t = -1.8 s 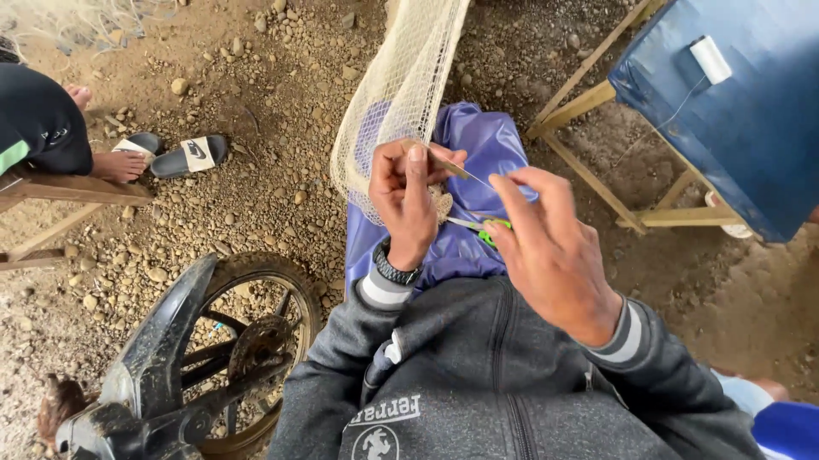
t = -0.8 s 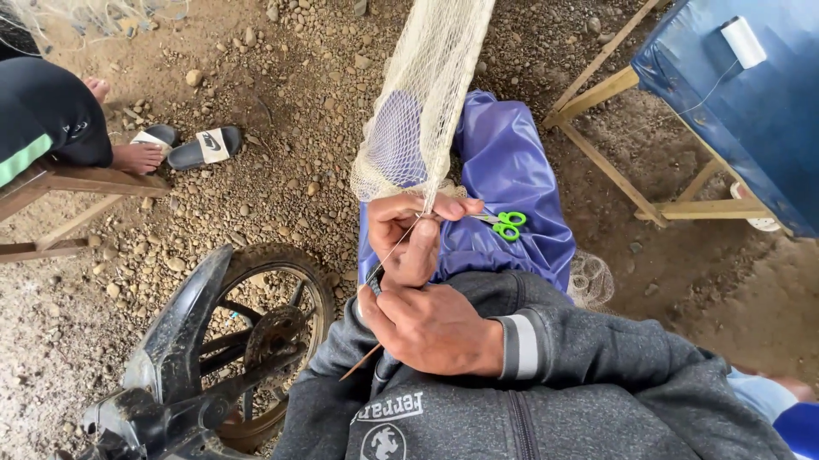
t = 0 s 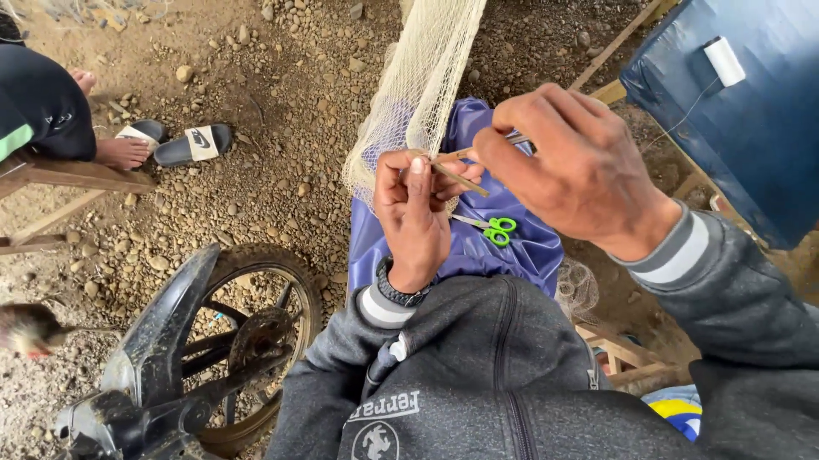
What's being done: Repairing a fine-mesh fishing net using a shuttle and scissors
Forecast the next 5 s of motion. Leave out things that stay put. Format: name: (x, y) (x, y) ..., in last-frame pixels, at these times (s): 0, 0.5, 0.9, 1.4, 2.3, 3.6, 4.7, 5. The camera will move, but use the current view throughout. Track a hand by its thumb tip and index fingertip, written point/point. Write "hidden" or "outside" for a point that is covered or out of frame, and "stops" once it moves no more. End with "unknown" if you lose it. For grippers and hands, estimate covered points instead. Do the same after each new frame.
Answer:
cream fine-mesh fishing net: (413, 92) (416, 92) (415, 89) (411, 79) (396, 112) (408, 79) (409, 87) (404, 87)
wooden netting shuttle with thread: (471, 151) (470, 148) (453, 159) (408, 124) hidden (460, 217) (479, 127) (620, 134)
thin flat mesh gauge stick: (458, 178) (460, 176) (453, 168) (448, 170) (438, 174) (432, 188) (437, 181) (439, 178)
left hand: (418, 163)/(427, 164) (419, 163)/(430, 166) (419, 161)/(426, 160) (404, 153)/(412, 151) (398, 162)/(407, 162) (391, 145)/(400, 140) (414, 165)/(421, 160) (411, 165)/(423, 160)
right hand: (491, 116)/(503, 144) (488, 124)/(502, 148) (484, 159)/(473, 153) (428, 150)/(415, 142) (402, 34)/(404, 67) (459, 203)/(455, 200) (452, 184)/(425, 166) (618, 155)/(605, 110)

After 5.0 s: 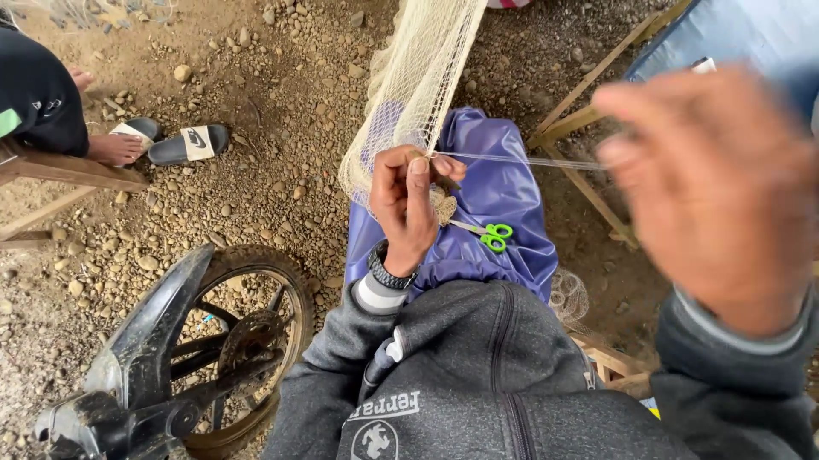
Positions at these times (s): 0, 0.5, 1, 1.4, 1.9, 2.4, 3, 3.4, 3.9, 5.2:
cream fine-mesh fishing net: (412, 89) (428, 92) (427, 119) (421, 108) (425, 110) (413, 83) (445, 69) (444, 83) (410, 74) (422, 101)
wooden netting shuttle with thread: (621, 138) (392, 384) (381, 377) (380, 366) (376, 361) (382, 352) (394, 335) (509, 259) (640, 174) (505, 151)
thin flat mesh gauge stick: (443, 179) (443, 188) (444, 197) (444, 205) hidden hidden hidden hidden (426, 134) (486, 175)
left hand: (416, 165)/(428, 161) (417, 186)/(423, 177) (419, 224)/(429, 215) (426, 209)/(426, 194) (441, 192)/(438, 186) (425, 156)/(428, 153) (462, 136)/(465, 137) (462, 156)/(466, 149) (410, 126)/(419, 111) (463, 162)/(467, 158)
right hand: (619, 158)/(606, 116) (379, 366)/(388, 352) (385, 345)/(398, 348) (383, 336)/(380, 325) (383, 330)/(390, 327) unknown

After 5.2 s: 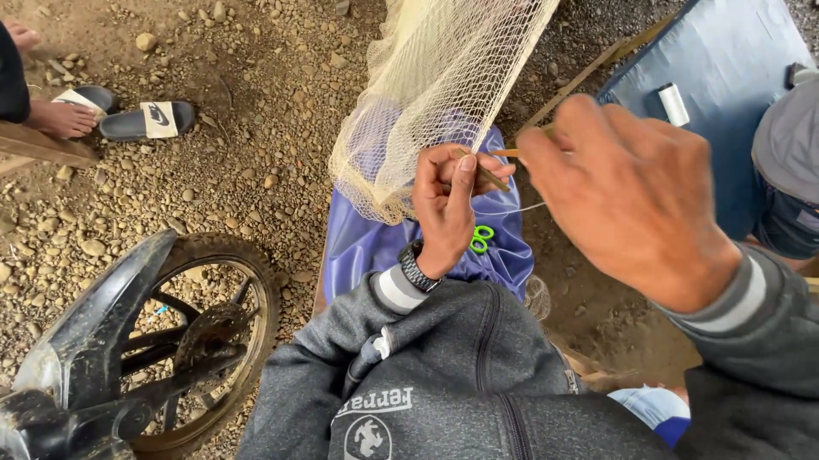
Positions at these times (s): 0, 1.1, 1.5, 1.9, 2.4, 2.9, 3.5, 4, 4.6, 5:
cream fine-mesh fishing net: (429, 96) (420, 89) (414, 85) (427, 85) (421, 82) (432, 92) (417, 92) stops
wooden netting shuttle with thread: (512, 152) (443, 145) (485, 141) (538, 135) (554, 197) (303, 321) (534, 55) (472, 139) (470, 140) (428, 151)
thin flat mesh gauge stick: (488, 175) hidden hidden (465, 168) (456, 157) (461, 182) (461, 185) (466, 184) (466, 190) (467, 182)
left hand: (466, 161)/(469, 158) (448, 160)/(453, 158) (434, 136)/(437, 135) (435, 143)/(442, 139) (425, 142)/(431, 137) (429, 174)/(429, 168) (430, 153)/(434, 159) (434, 154)/(440, 160) (438, 157)/(442, 158) (441, 161)/(443, 157)
right hand: (551, 129)/(558, 168) (461, 151)/(445, 130) (491, 90)/(504, 115) (552, 153)/(531, 127) (561, 218)/(566, 208) (305, 339)/(310, 252) (564, 30)/(584, 66) (504, 115)/(513, 143) (477, 135)/(481, 123) (429, 180)/(419, 124)

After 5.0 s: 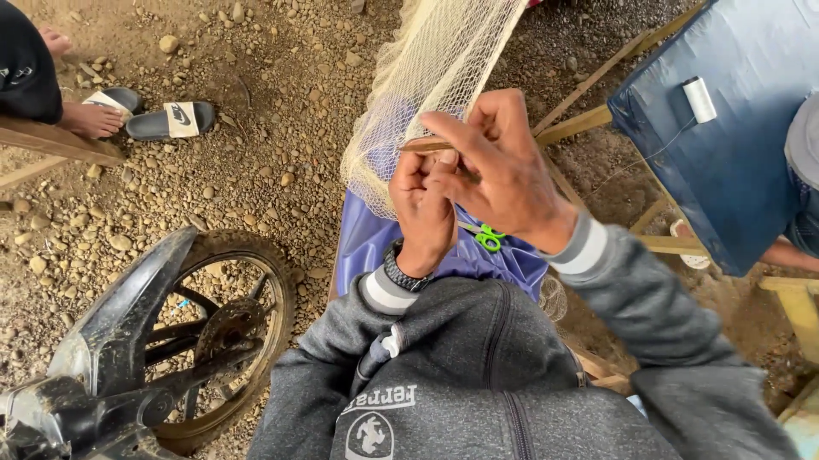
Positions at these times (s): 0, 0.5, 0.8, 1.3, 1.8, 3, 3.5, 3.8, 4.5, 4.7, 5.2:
cream fine-mesh fishing net: (425, 87) (437, 79) (442, 84) (443, 108) (445, 107) (434, 98) (436, 98) (442, 96) (446, 86) (447, 83) (443, 64)
wooden netting shuttle with thread: (438, 146) (444, 239) (448, 293) (359, 357) (356, 346) (482, 148) (480, 153) (463, 161) (471, 155) (471, 151) (422, 156)
thin flat mesh gauge stick: (478, 177) (479, 166) (478, 170) (467, 201) (470, 196) (479, 190) (481, 189) (472, 185) (480, 174) (479, 173) (473, 166)
left hand: (451, 156)/(454, 152) (452, 145)/(461, 146) (449, 150)/(458, 149) (440, 204)/(440, 193) (440, 198)/(439, 188) (443, 167)/(446, 171) (444, 168)/(448, 171) (451, 171)/(455, 164) (457, 169)/(456, 169) (459, 164)/(463, 159) (447, 162)/(447, 168)
right hand: (439, 175)/(429, 119) (627, 201)/(620, 189) (463, 271)/(466, 274) (376, 314)/(361, 301) (372, 308)/(361, 294) (482, 123)/(516, 146) (494, 141)/(498, 145) (471, 168)/(479, 145) (515, 175)/(492, 152) (540, 163)/(520, 101) (488, 194)/(464, 186)

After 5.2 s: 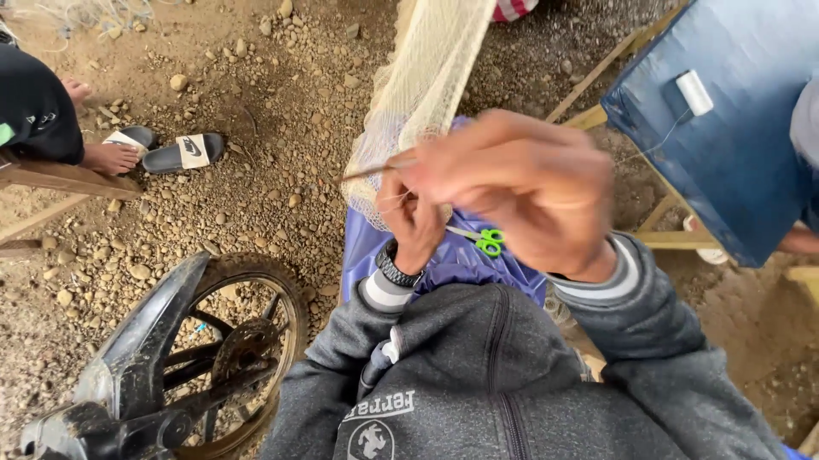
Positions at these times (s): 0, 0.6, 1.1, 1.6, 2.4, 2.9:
cream fine-mesh fishing net: (420, 87) (417, 97) (429, 116) (436, 130) (424, 111) (425, 111)
wooden netting shuttle with thread: (384, 169) (556, 150) (399, 341) (392, 345) (467, 192) (468, 181)
thin flat mesh gauge stick: (455, 178) (448, 171) (457, 200) (454, 224) (454, 173) (459, 171)
left hand: (431, 176)/(432, 182) (426, 162)/(430, 158) (431, 198)/(433, 190) (442, 233)/(438, 220) (427, 173)/(435, 164) (431, 173)/(441, 165)
right hand: (445, 198)/(425, 192) (513, 171)/(482, 168) (411, 297)/(398, 268) (404, 303)/(383, 285) (480, 200)/(474, 181) (486, 194)/(474, 188)

